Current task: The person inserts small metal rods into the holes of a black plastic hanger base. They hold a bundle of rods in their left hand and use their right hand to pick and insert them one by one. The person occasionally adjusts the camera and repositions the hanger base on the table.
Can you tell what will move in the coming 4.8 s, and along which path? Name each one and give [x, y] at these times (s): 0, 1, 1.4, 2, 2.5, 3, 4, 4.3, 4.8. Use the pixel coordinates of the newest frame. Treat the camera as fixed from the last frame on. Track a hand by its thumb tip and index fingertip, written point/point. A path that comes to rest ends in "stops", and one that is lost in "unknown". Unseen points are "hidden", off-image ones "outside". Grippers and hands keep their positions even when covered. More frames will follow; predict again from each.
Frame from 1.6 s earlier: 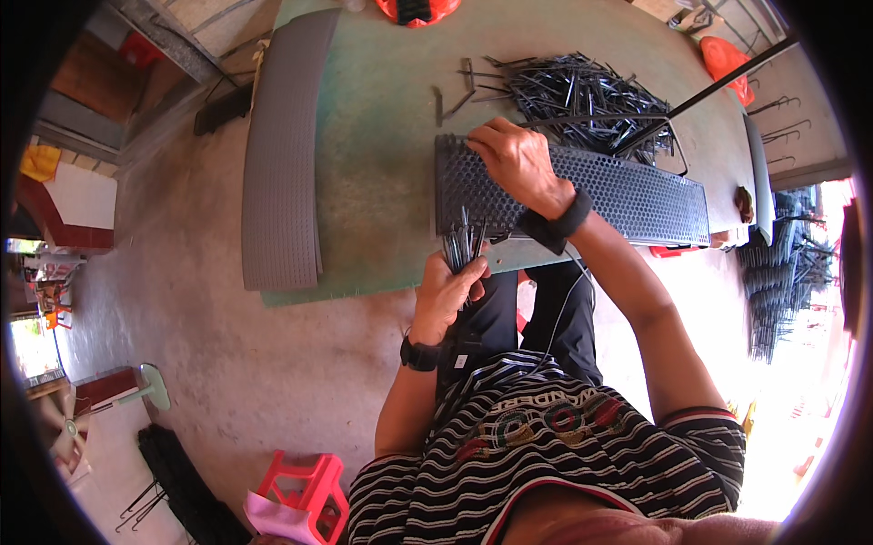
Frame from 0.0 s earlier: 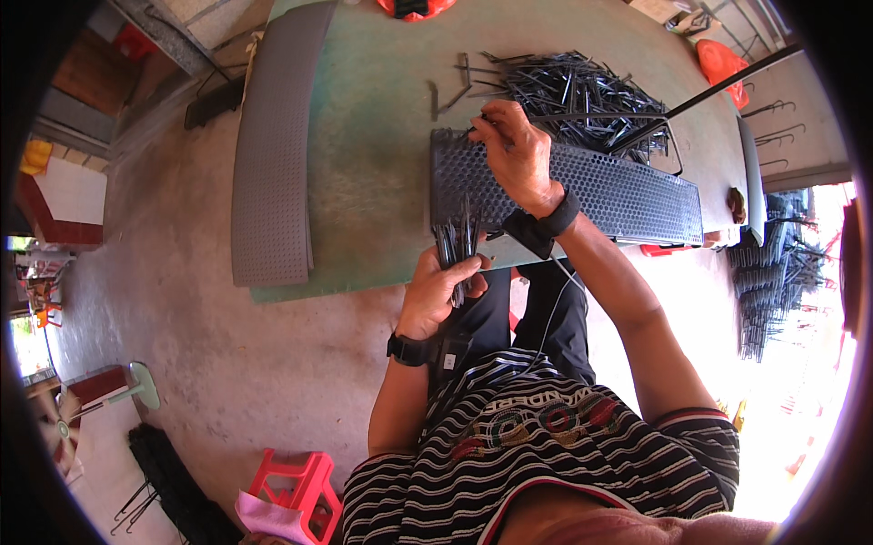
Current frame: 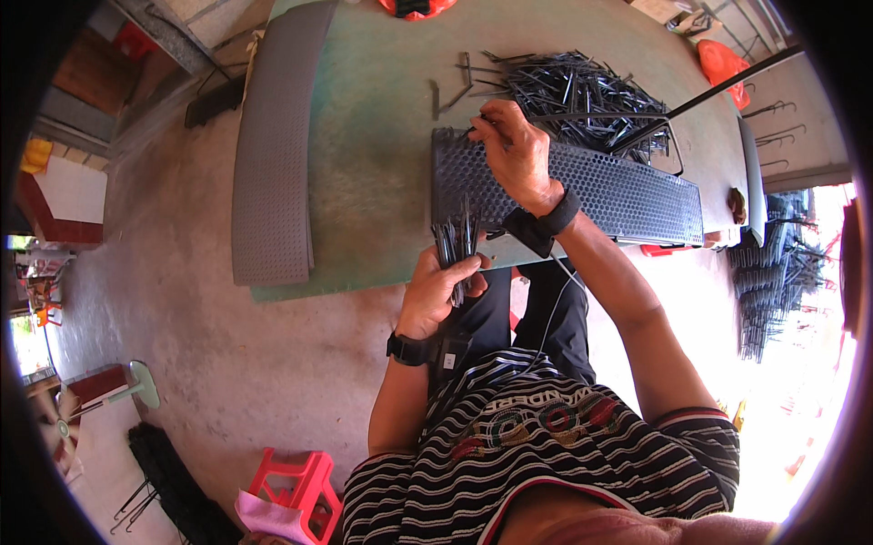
thin black rod: hidden hidden [469, 223] [484, 181] [469, 138] hidden hidden hidden hidden
left hand: [477, 259]/[480, 239] [470, 251]/[477, 236] [466, 231]/[471, 223] [466, 238]/[468, 226] [462, 245]/[464, 227] [468, 250]/[471, 227] [473, 258]/[477, 236] [467, 256]/[471, 239] [467, 252]/[472, 236]
right hand: [481, 123]/[485, 113] [488, 212]/[482, 205] [473, 211]/[466, 205] [501, 150]/[507, 149] [478, 132]/[486, 127] [465, 146]/[469, 135] [494, 121]/[500, 111] [481, 128]/[484, 121] [460, 192]/[470, 193]

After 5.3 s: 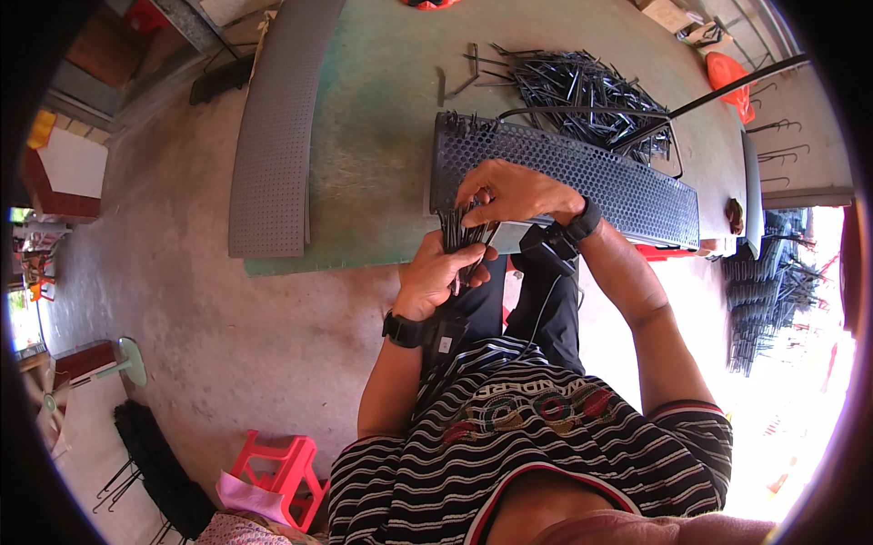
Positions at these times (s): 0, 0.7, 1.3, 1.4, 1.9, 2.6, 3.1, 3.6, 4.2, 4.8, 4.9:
bundle of thin black rods: [462, 236] [461, 226] [464, 231] [459, 235] [457, 223] [448, 228] [440, 228] [459, 273] [489, 234] [415, 215] [417, 207]
thin black rod: hidden hidden [483, 191] [491, 188] [485, 212] [473, 121] [458, 122] hidden hidden hidden hidden
left hand: [480, 246]/[484, 236] [477, 238]/[479, 227] [481, 244]/[484, 231] [478, 241]/[483, 227] [479, 223]/[477, 212] [469, 232]/[471, 226] [462, 231]/[462, 222] [480, 252]/[484, 244] [429, 232]/[473, 241] [425, 189]/[437, 188] [431, 181]/[441, 178]
right hand: [468, 219]/[464, 208] [475, 201]/[477, 192] [494, 171]/[496, 175] [503, 166]/[502, 170] [490, 195]/[491, 204] [490, 116]/[499, 100] [468, 125]/[468, 116] [474, 264]/[426, 240] [500, 272]/[492, 258] [490, 222]/[474, 224] [501, 217]/[461, 229]

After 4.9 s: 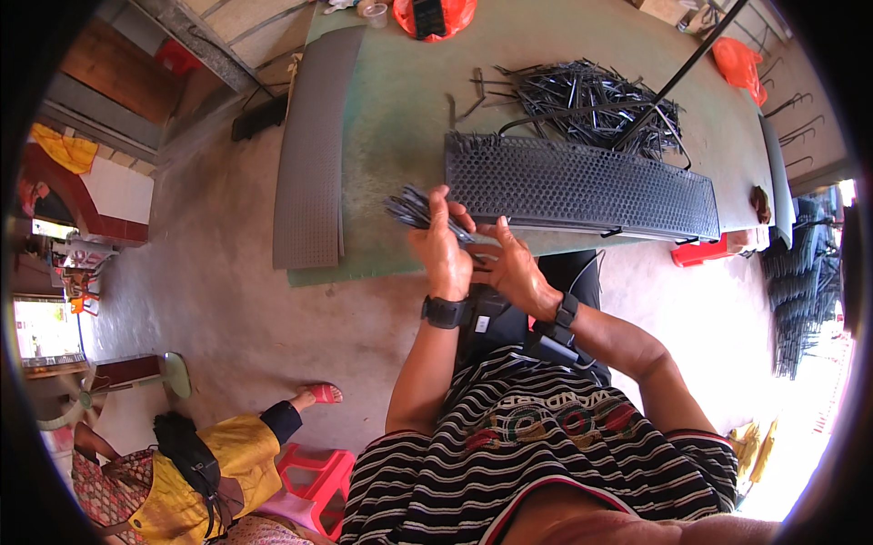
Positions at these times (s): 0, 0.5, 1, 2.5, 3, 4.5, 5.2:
bundle of thin black rods: [427, 217] [418, 226] [426, 227] [420, 229] [427, 230] [419, 232] [431, 230]
left hand: [436, 193]/[447, 190] [424, 207]/[433, 203] [442, 205]/[446, 205] [439, 220]/[437, 215] [450, 222]/[449, 214] [435, 227]/[435, 213] [449, 222]/[447, 216]
right hand: [503, 220]/[473, 236] [491, 261]/[483, 259] [482, 264]/[487, 249] [455, 138]/[458, 133] [463, 168]/[462, 167] [455, 182]/[454, 188] [488, 134]/[493, 120]

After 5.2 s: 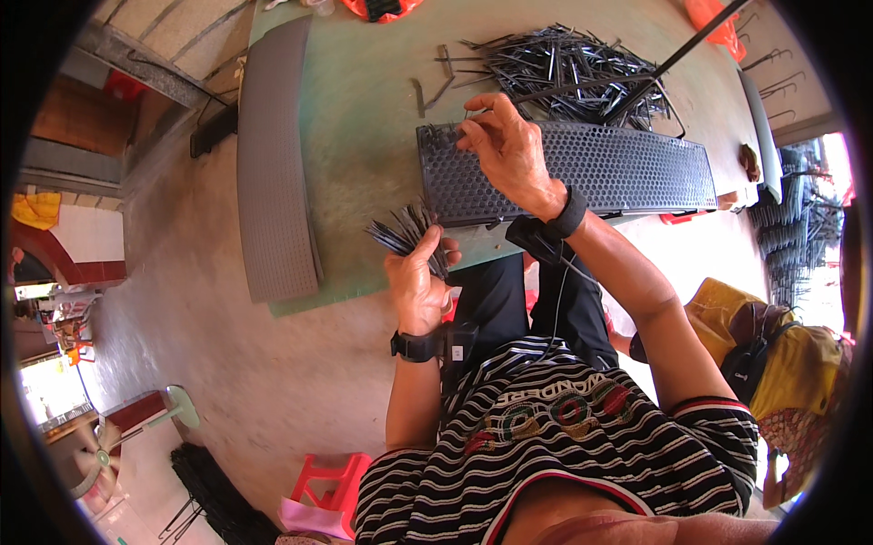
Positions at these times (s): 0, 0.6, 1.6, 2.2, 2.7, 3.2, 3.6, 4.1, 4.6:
bundle of thin black rods: [415, 240] [418, 238] [422, 237] [423, 235] [419, 232] [432, 232] [428, 236] [438, 234] [435, 237]
thin black rod: [472, 116] [443, 130] hidden hidden hidden hidden hidden hidden hidden
thin black rod: hidden hidden hidden [477, 117] [456, 129] hidden hidden hidden hidden
thin black rod: hidden hidden hidden hidden hidden hidden hidden [474, 200] [481, 123]
left hand: [434, 228]/[431, 221] [439, 224]/[437, 222] [445, 225]/[441, 223] [446, 225]/[442, 214] [445, 224]/[439, 220] [460, 225]/[448, 208] [451, 226]/[447, 221] [468, 225]/[461, 214] [458, 225]/[453, 216]
right hand: [469, 126]/[473, 109] [453, 137]/[454, 134] [457, 138]/[464, 131] [481, 111]/[489, 97] [464, 127]/[468, 121] [503, 123]/[506, 114] [497, 118]/[500, 111] [478, 164]/[479, 168] [499, 117]/[504, 97]

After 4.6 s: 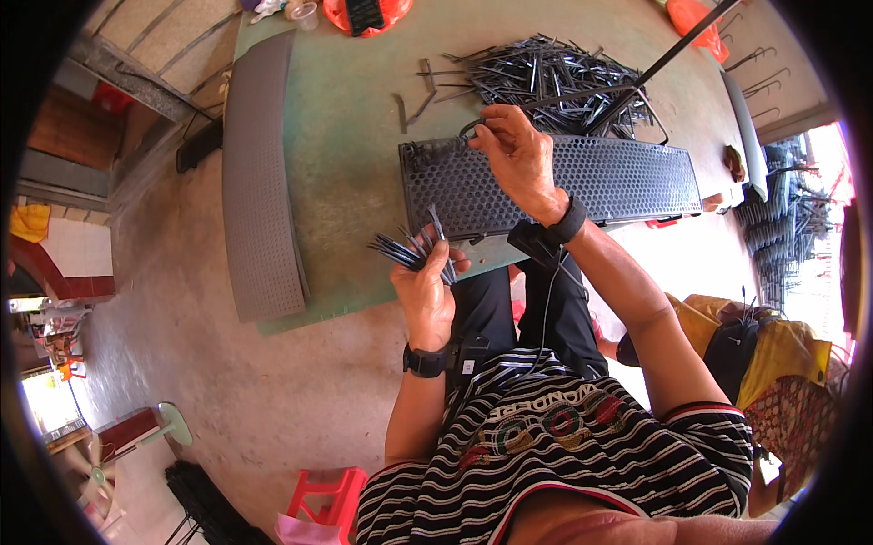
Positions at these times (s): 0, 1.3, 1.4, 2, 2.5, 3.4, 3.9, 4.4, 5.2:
bundle of thin black rods: [421, 253] [413, 255] [413, 255] [416, 256] [407, 257] [414, 245] [417, 243] [426, 238] [439, 240]
thin black rod: hidden hidden hidden [445, 225] [437, 149] hidden hidden hidden hidden
right hand: [482, 132]/[487, 112] [461, 139]/[467, 128] [460, 139]/[465, 129] [445, 197]/[449, 195] [446, 149]/[447, 133] [458, 140]/[466, 129] [440, 178]/[450, 170] [476, 141]/[479, 132] [458, 181]/[457, 184]

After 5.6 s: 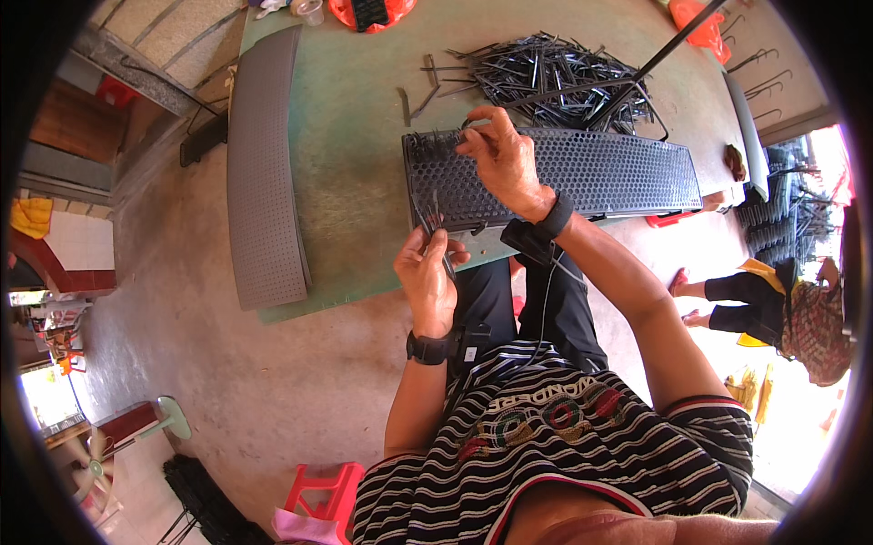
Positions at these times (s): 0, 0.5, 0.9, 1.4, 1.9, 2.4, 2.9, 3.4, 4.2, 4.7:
bundle of thin black rods: [434, 232] [433, 231] [446, 228] [440, 225] [447, 220] [444, 223] [471, 241] [470, 235] [450, 225] [475, 219]
thin black rod: hidden hidden [483, 145] [460, 137] hidden hidden hidden hidden hidden hidden
thin black rod: hidden hidden hidden hidden [475, 173] [480, 132] hidden hidden hidden hidden
left hand: [441, 229]/[443, 221] [443, 228]/[445, 224] [453, 225]/[449, 212] [444, 228]/[444, 218] [451, 226]/[450, 217] [448, 226]/[446, 218] [466, 225]/[468, 212] [463, 221]/[466, 211] [456, 225]/[459, 216] [480, 224]/[487, 217]
right hand: [473, 133]/[474, 117] [460, 154]/[461, 145] [492, 131]/[500, 121] [468, 137]/[472, 131] [491, 145]/[493, 140] [489, 127]/[491, 120] [466, 209]/[472, 200] [503, 235]/[495, 222] [480, 131]/[480, 121] [486, 123]/[487, 120]

